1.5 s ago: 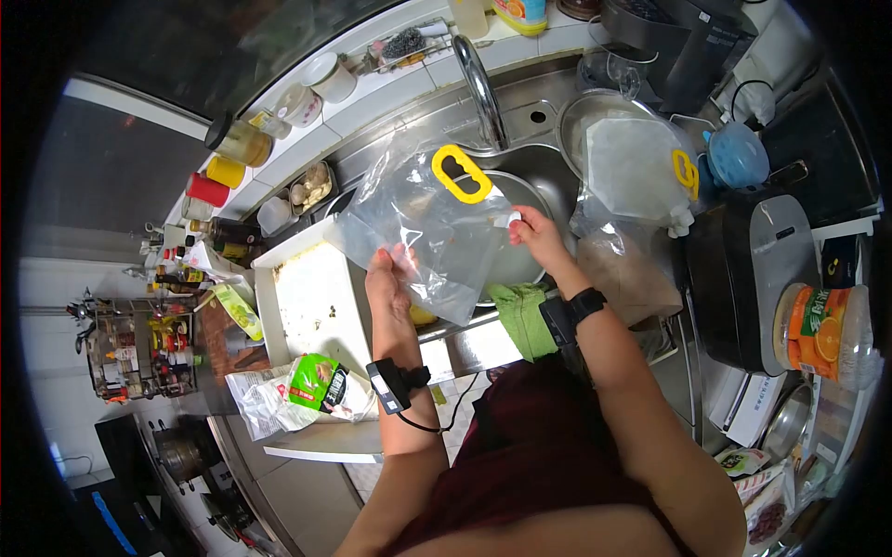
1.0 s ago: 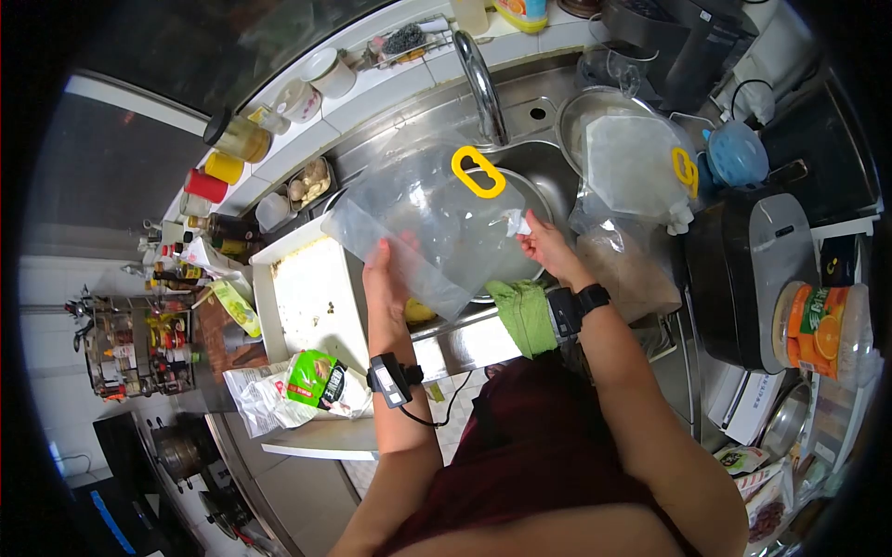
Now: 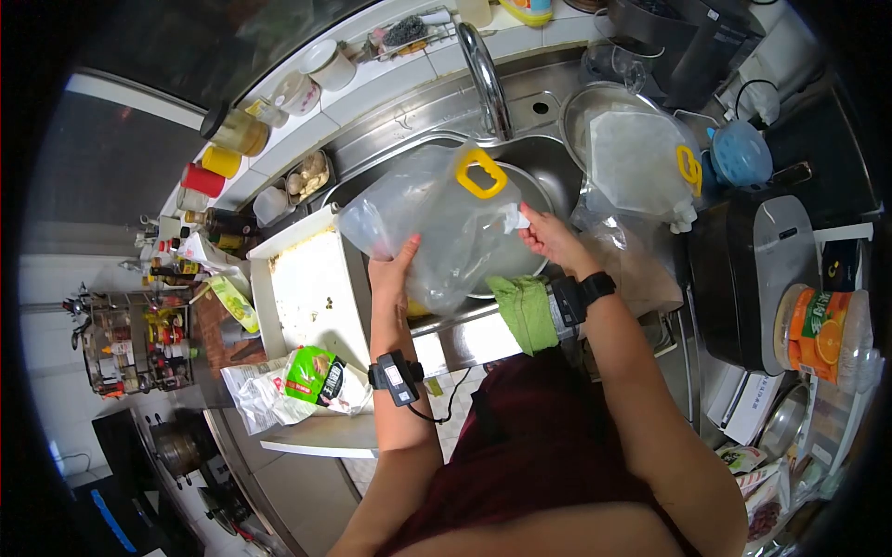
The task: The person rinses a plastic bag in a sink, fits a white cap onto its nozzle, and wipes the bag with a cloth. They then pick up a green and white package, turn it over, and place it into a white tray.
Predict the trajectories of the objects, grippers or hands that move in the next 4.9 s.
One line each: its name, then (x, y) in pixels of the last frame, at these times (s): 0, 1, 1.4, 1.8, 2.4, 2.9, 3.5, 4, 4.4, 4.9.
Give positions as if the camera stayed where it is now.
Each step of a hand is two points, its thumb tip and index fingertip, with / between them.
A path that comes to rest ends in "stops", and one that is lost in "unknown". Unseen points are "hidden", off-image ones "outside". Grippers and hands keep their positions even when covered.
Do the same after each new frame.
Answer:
clear plastic spout bag with yellow handle: (432, 223) (427, 220) (438, 225) (436, 214) (433, 209) (434, 206) (431, 209) (443, 226) (437, 206) (425, 187)
small screw cap: (523, 220) (521, 211) (529, 223) (520, 227) (517, 224) (522, 223) (512, 220) (510, 218) (531, 204) (509, 216)
left hand: (414, 238)/(405, 230) (408, 239)/(402, 236) (394, 247)/(353, 253) (508, 236)/(521, 204) (502, 225)/(503, 219) (503, 224)/(503, 217) (505, 219)/(510, 188) (404, 243)/(409, 250) (389, 235)/(389, 236) (374, 216)/(372, 212)
right hand: (523, 205)/(520, 225) (521, 200)/(518, 215) (530, 213)/(527, 229) (516, 218)/(516, 227) (515, 229)/(515, 214) (512, 227)/(514, 214) (501, 218)/(507, 209) (499, 226)/(499, 217) (514, 208)/(513, 202) (501, 213)/(495, 208)

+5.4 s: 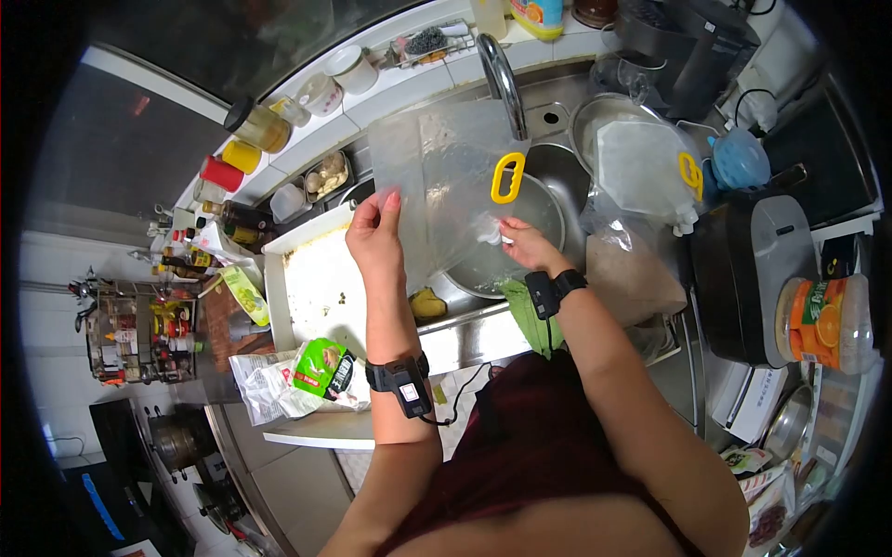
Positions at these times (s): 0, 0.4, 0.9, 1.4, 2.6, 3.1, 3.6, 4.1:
clear plastic spout bag with yellow handle: (443, 184) (441, 184) (433, 182) (418, 188) (433, 209) (470, 198) stops
chrome faucet lever: (492, 139) (492, 139) (492, 139) (492, 139) (492, 139) (492, 139) (494, 127) (484, 123)
left hand: (394, 196)/(392, 190) (388, 196)/(389, 191) (377, 198)/(378, 194) (357, 203)/(359, 208) (524, 220)/(509, 176) (529, 191)/(508, 161) (520, 176)/(505, 157) (526, 183)/(512, 165)
right hand: (501, 224)/(496, 220) (501, 223)/(492, 217) (499, 220)/(490, 219) (505, 217)/(495, 219) (528, 175)/(515, 186) (523, 154)/(520, 154) (505, 139)/(490, 117) (533, 162)/(522, 147)

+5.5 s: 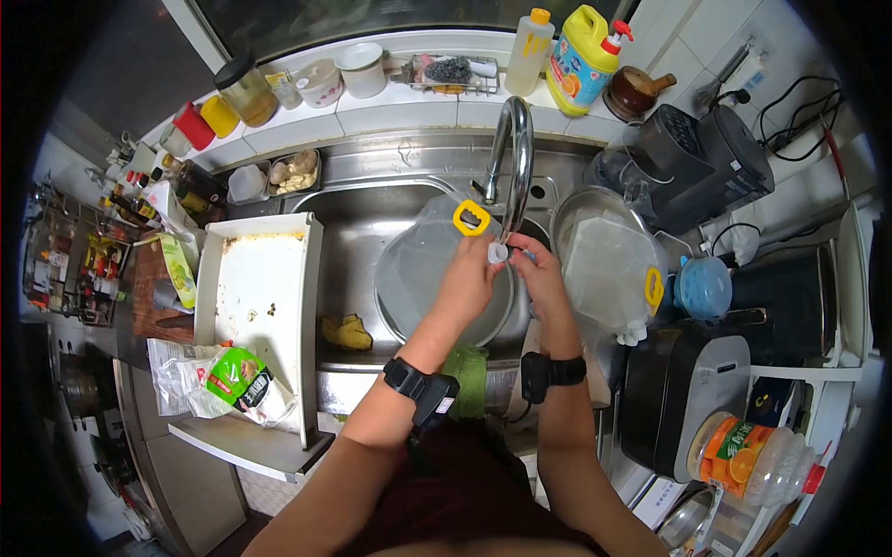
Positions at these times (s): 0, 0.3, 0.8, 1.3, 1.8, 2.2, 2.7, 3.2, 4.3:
clear plastic spout bag with yellow handle: (429, 253) (429, 255) (429, 258) (429, 259) (429, 260) (428, 261) (428, 257) (444, 245) (477, 244)
right hand: (514, 253)/(509, 238) (512, 252)/(506, 238) (516, 250)/(509, 237) (516, 248)/(509, 236) (520, 246)/(512, 235) (521, 241)/(513, 231) (521, 223)/(513, 210) (490, 194)/(481, 175) (506, 191)/(496, 177)

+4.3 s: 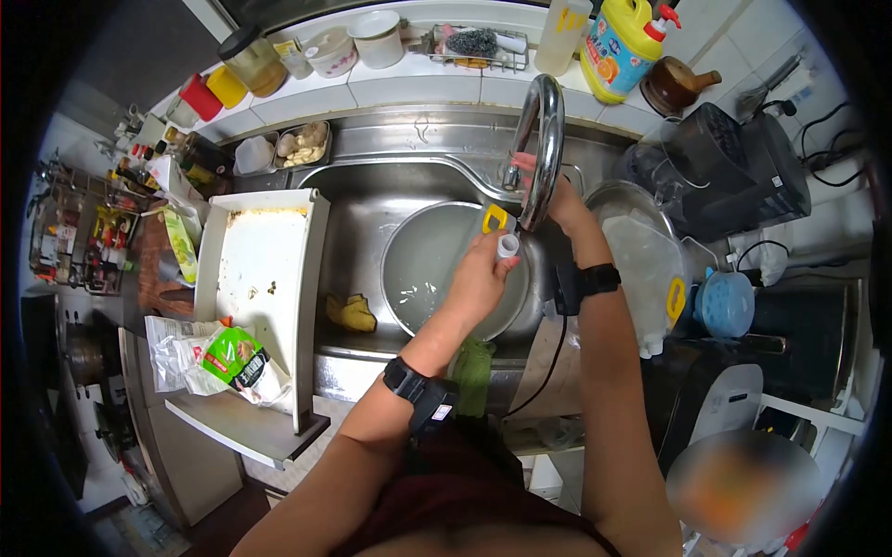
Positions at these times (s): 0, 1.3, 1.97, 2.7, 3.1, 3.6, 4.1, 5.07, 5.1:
clear plastic spout bag with yellow handle: (491, 237) (441, 358) (457, 363) (467, 358) (462, 355) (485, 312) (435, 276) (462, 285) (463, 284)
small screw cap: hidden (465, 352) (469, 350) (476, 322) (551, 335) (604, 329) (537, 291) (589, 272) (588, 273)
chrome faucet lever: (507, 175) (442, 223) (442, 223) (442, 223) hidden hidden hidden hidden hidden
left hand: (513, 258)/(506, 233) (481, 342)/(454, 280) (471, 345)/(441, 283) (472, 326)/(447, 274) (407, 267)/(417, 267) (402, 272)/(409, 273) (360, 248)/(359, 260) stops
right hand: (528, 180)/(518, 164) (449, 358)/(474, 342) (453, 355)/(492, 345) (459, 322)/(493, 322) (552, 344)/(554, 319) (610, 338)/(604, 309) (548, 292)/(540, 278) (596, 275)/(590, 259) (596, 276)/(590, 260)

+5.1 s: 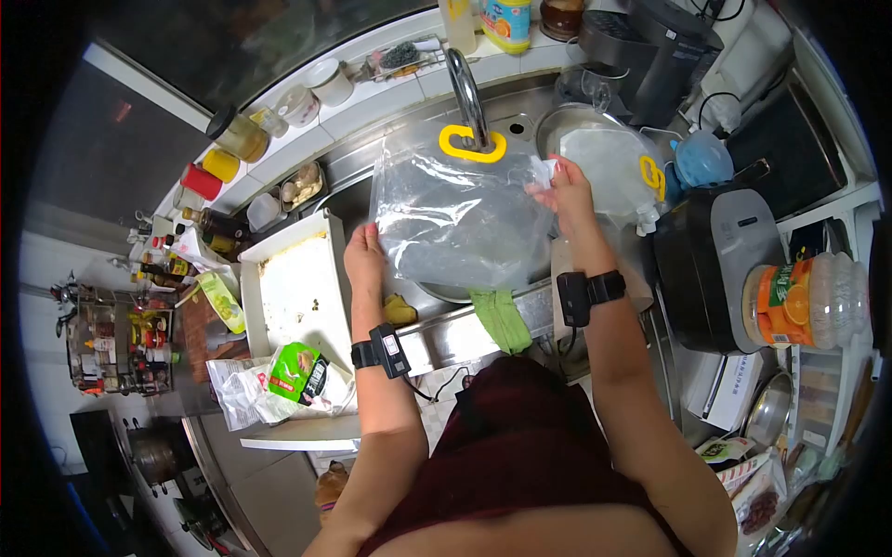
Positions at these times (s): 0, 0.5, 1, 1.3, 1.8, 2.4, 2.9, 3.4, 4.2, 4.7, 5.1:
clear plastic spout bag with yellow handle: (460, 216) (432, 201) (421, 217) (426, 222) (423, 212) (410, 209) (407, 198) (403, 197) (405, 207) (408, 226) (409, 229)
small screw cap: (551, 167) (525, 221) (493, 254) (506, 220) (503, 240) (495, 228) (489, 235) (487, 230) (500, 224) (491, 235) (487, 232)
left hand: (374, 224)/(380, 234) (385, 233)/(415, 218) (377, 207)/(386, 198) (380, 242)/(391, 238) (379, 231)/(387, 226) (360, 232)/(369, 230) (361, 217)/(369, 217) (357, 228)/(365, 231) (369, 229)/(379, 224) (388, 229)/(393, 234) (398, 226)/(407, 230)
right hand: (556, 165)/(548, 158) (528, 213)/(523, 211) (491, 233)/(488, 236) (490, 224)/(486, 211) (504, 226)/(500, 218) (504, 215)/(492, 213) (496, 227)/(483, 231) (493, 221)/(480, 227) (507, 211)/(495, 231) (495, 222)/(490, 239) (489, 222)/(481, 231)

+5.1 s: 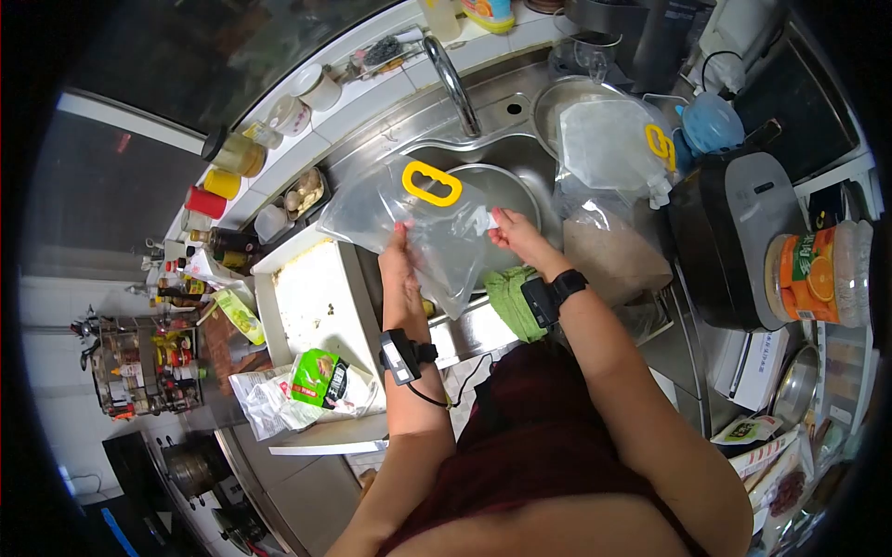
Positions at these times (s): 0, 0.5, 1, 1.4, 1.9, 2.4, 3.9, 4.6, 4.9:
clear plastic spout bag with yellow handle: (411, 226) (413, 232) (411, 229) (409, 229) (402, 230) (390, 213) (389, 206) (394, 194) (390, 197)
small screw cap: (492, 220) (487, 216) (484, 220) (483, 222) (492, 223) (495, 227) (458, 263) hidden hidden
left hand: (399, 224)/(409, 227) (399, 230)/(407, 234) (397, 229)/(409, 231) (393, 230)/(406, 230) (389, 227)/(401, 227) (397, 215)/(397, 216) (361, 216)/(376, 208) (404, 252)/(403, 226) (398, 260)/(394, 229)
right hand: (494, 209)/(486, 220) (489, 214)/(483, 213) (485, 219)/(479, 215) (485, 216)/(476, 213) (493, 216)/(487, 213) (484, 222)/(482, 222) (456, 247)/(449, 249) (452, 230)/(437, 230) (459, 229)/(447, 229)

